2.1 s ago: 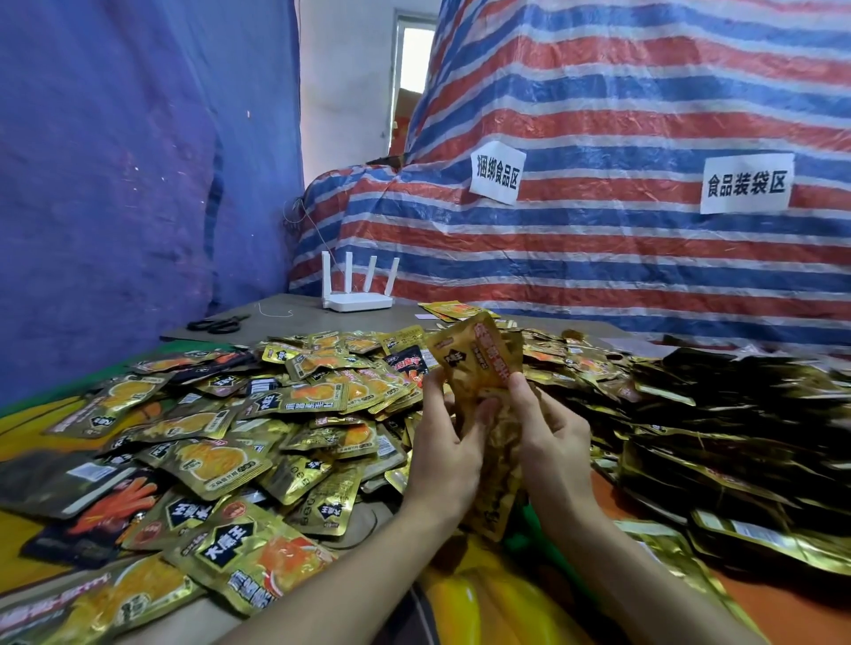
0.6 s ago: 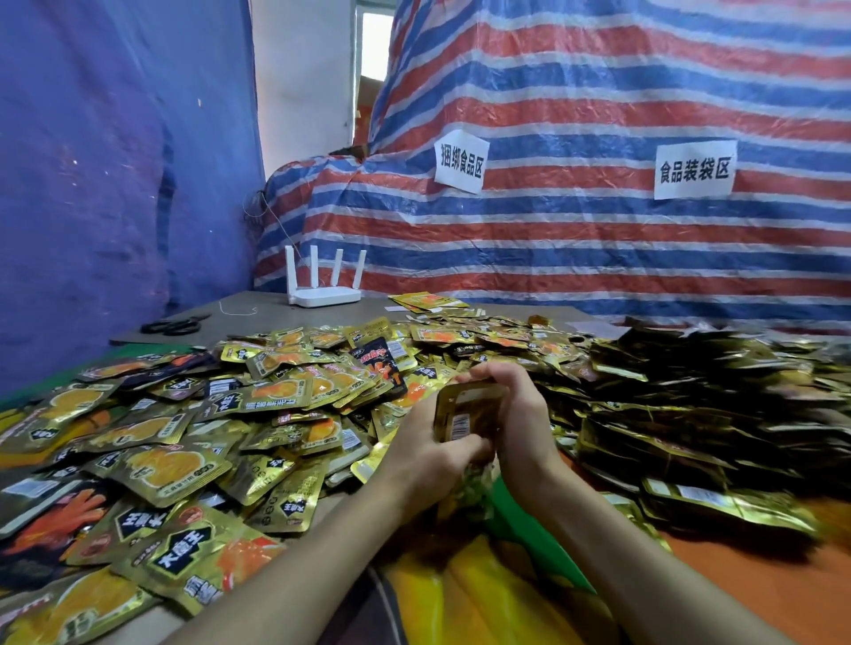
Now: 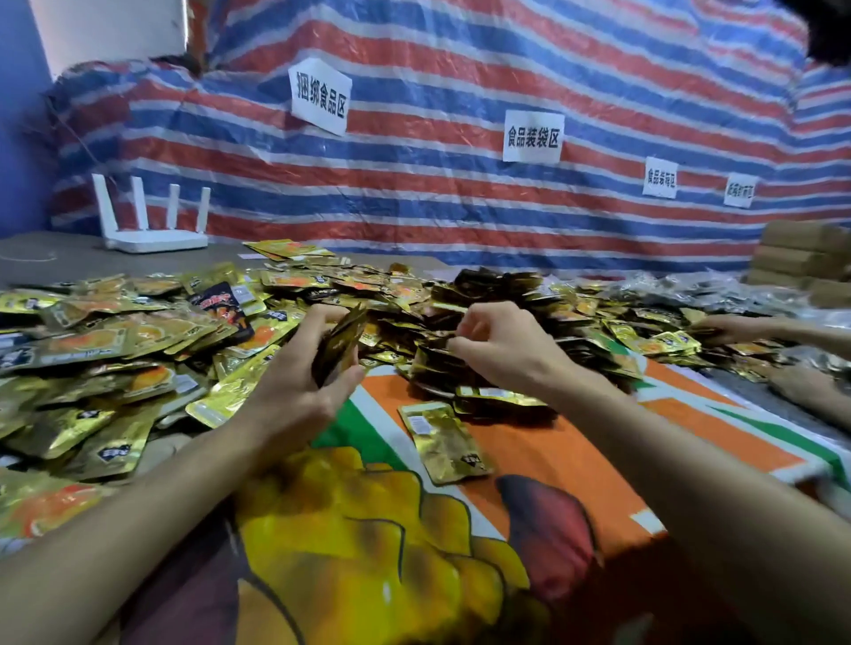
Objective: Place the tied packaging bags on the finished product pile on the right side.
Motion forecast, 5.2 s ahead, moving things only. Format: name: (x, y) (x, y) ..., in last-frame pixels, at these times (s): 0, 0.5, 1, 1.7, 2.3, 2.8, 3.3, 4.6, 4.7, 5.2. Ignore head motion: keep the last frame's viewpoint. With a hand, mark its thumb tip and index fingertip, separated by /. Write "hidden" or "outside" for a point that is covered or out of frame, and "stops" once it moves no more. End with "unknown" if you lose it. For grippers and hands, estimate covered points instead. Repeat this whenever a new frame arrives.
stack of golden snack packets: (339, 348) (346, 356) (353, 363) (297, 370) (259, 371) (289, 369) (259, 339) (277, 349) (279, 350) (306, 353)

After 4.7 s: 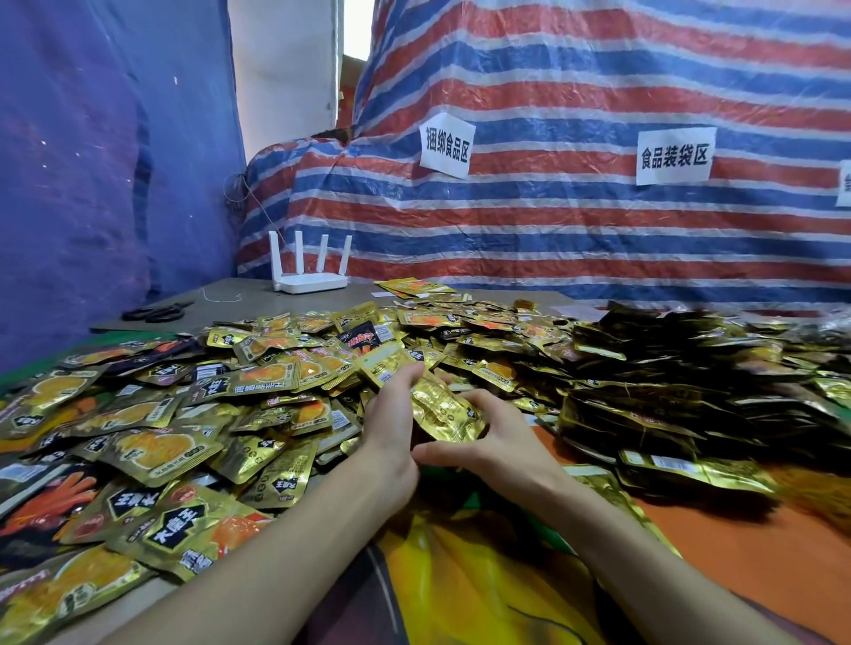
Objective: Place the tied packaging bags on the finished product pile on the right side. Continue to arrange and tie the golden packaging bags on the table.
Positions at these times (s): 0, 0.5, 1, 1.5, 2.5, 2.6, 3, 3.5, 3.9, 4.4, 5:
stack of golden snack packets: (428, 396) (453, 401) (580, 329) (638, 364) (653, 376) stops
golden snack packet: (618, 500) (618, 500) (618, 500) (618, 500) (620, 529) (620, 529) (520, 434) (489, 423) (501, 407) (481, 369) (488, 370)
stack of golden snack packets: hidden hidden hidden hidden hidden hidden (422, 393) (433, 410) (426, 362) (392, 357) (447, 390)
left hand: (428, 361)/(457, 377) (465, 379)/(479, 392) (553, 416)/(517, 382) (499, 409)/(501, 404) (467, 458)/(411, 401) (464, 457)/(429, 419) (456, 465)/(437, 413) (427, 453)/(436, 405) (420, 361)/(426, 366) (386, 346)/(400, 347) (465, 392)/(385, 359)
right hand: (413, 458)/(435, 406) (430, 461)/(448, 386) (590, 373)/(609, 315) (648, 378)/(643, 367) (557, 516)/(619, 489) (558, 523)/(603, 490) (518, 423)/(530, 420) (471, 418)/(490, 411) (491, 395)/(492, 392) (473, 346)/(465, 349) (478, 334)/(467, 340)

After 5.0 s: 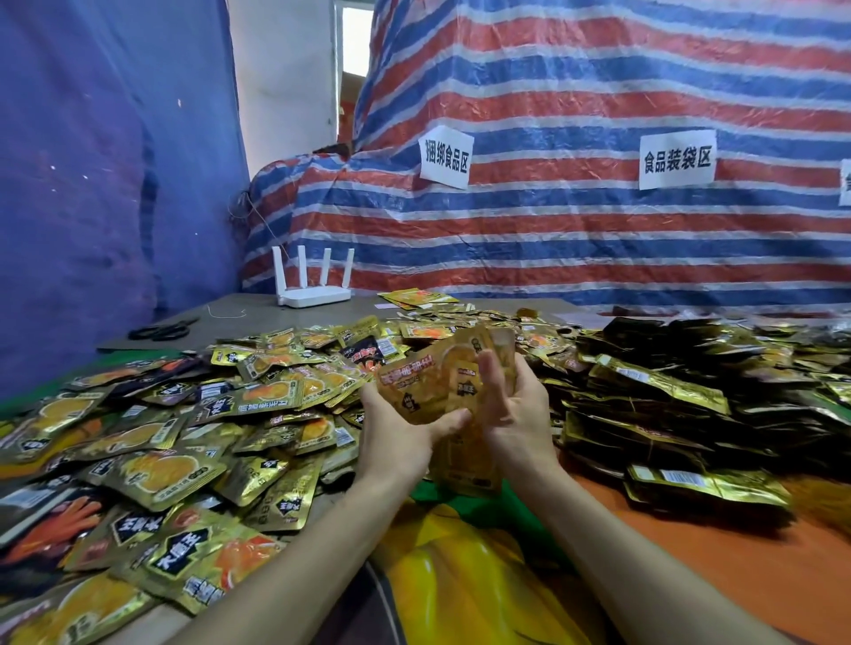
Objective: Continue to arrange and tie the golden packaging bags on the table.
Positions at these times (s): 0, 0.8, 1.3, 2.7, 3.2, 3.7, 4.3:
stack of golden snack packets: (449, 406) (466, 408) (468, 423) hidden hidden (448, 451) (417, 433)
left hand: (468, 407)/(387, 374) (474, 419)/(463, 381) (487, 430)/(474, 393) unknown
right hand: (479, 349)/(468, 354) (462, 369)/(458, 380) (508, 346)/(451, 379) unknown

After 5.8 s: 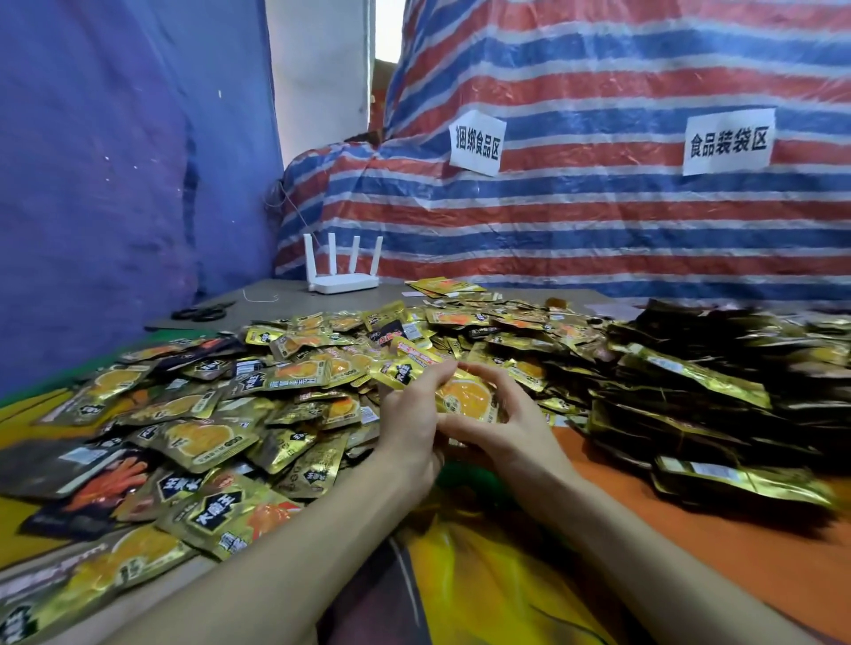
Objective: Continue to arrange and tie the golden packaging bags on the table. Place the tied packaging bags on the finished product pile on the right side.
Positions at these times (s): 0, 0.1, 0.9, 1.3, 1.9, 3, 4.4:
stack of golden snack packets: (445, 386) (449, 385) (440, 400) (464, 395) (643, 321) (672, 334) (668, 336)
left hand: (458, 362)/(469, 379) (460, 365)/(477, 384) (467, 385)/(466, 388) (493, 370)/(489, 382) (526, 390)/(515, 405) (523, 413)/(523, 437) (396, 429)/(358, 401)
right hand: (429, 427)/(450, 363) (440, 426)/(457, 363) (432, 455)/(458, 391) (451, 457)/(468, 377) (669, 354)/(673, 340) (669, 353)/(696, 327) (452, 434)/(497, 427)

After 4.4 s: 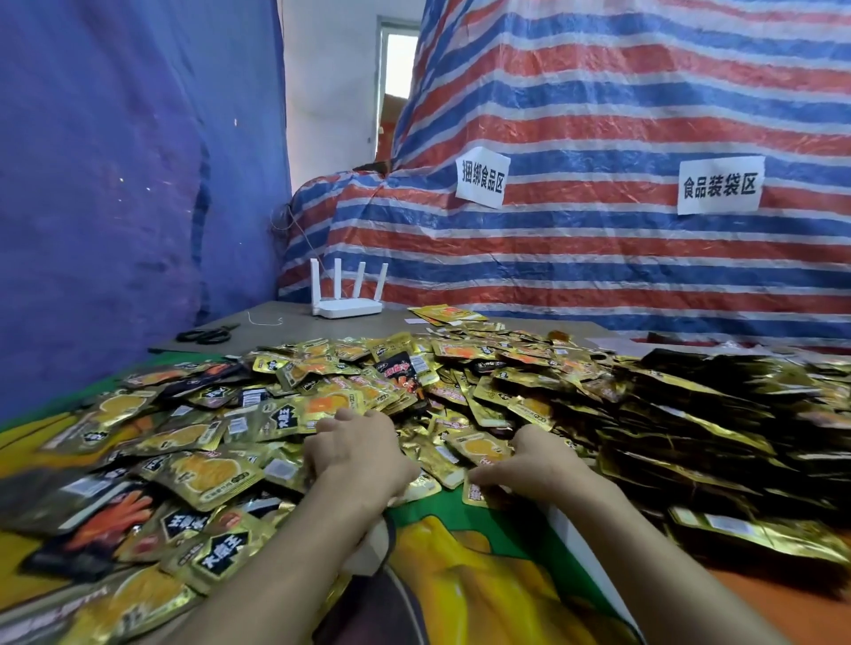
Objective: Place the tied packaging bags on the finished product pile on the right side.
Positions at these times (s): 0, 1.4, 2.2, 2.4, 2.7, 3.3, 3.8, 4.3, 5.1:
stack of golden snack packets: hidden (414, 390) (467, 417) (470, 421) (474, 437) (419, 422) (406, 424) (420, 416) (500, 443)
left hand: (403, 466)/(365, 435) (413, 361)/(387, 347) (466, 398)/(430, 363) (490, 428)/(459, 389) (493, 449)/(456, 383) (438, 410)/(425, 392) (434, 404)/(414, 388) (476, 383)/(417, 379) (520, 458)/(539, 393)
right hand: (459, 474)/(504, 467) (519, 432)/(518, 430) (493, 421)/(465, 398) (501, 383)/(454, 407) (508, 377)/(467, 395) (465, 456)/(460, 454) (458, 488)/(468, 485) (447, 425)/(432, 412) (517, 499)/(512, 474)

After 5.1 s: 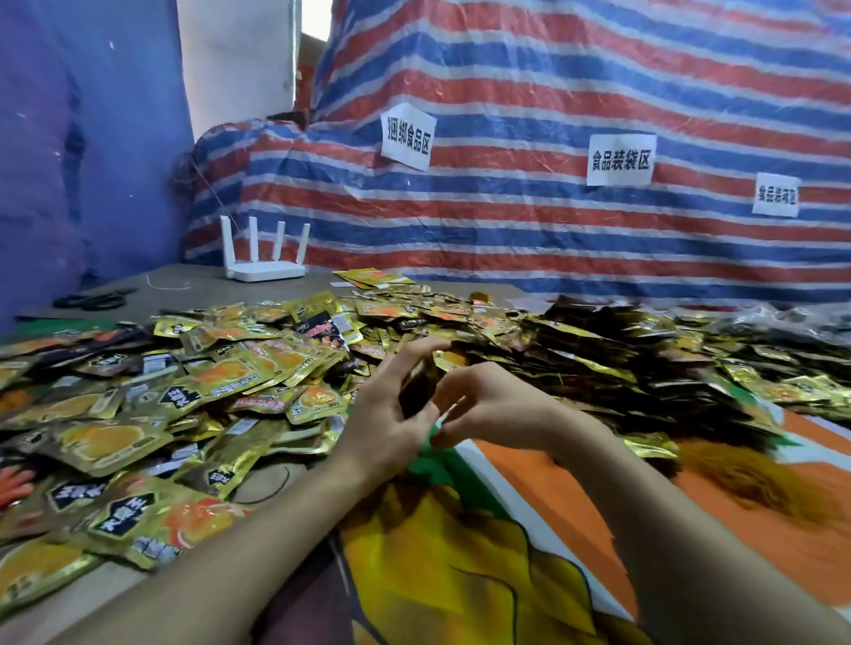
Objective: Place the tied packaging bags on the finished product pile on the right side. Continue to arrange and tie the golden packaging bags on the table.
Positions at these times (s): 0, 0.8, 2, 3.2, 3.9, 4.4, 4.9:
stack of golden snack packets: (418, 388) (422, 393) (374, 389) (366, 430) (353, 415) (350, 379) (375, 375)
left hand: (435, 400)/(452, 341) (434, 411)/(461, 355) (409, 381)/(397, 321) (404, 407)/(425, 366) (390, 382)/(415, 345) (358, 347)/(342, 329) (354, 331)/(347, 347)
right hand: (434, 438)/(429, 416) (745, 467)/(749, 464) (403, 381)/(408, 370) (417, 397)/(416, 386) (457, 347)/(455, 344) (382, 402)/(384, 344) (374, 413)/(377, 367)

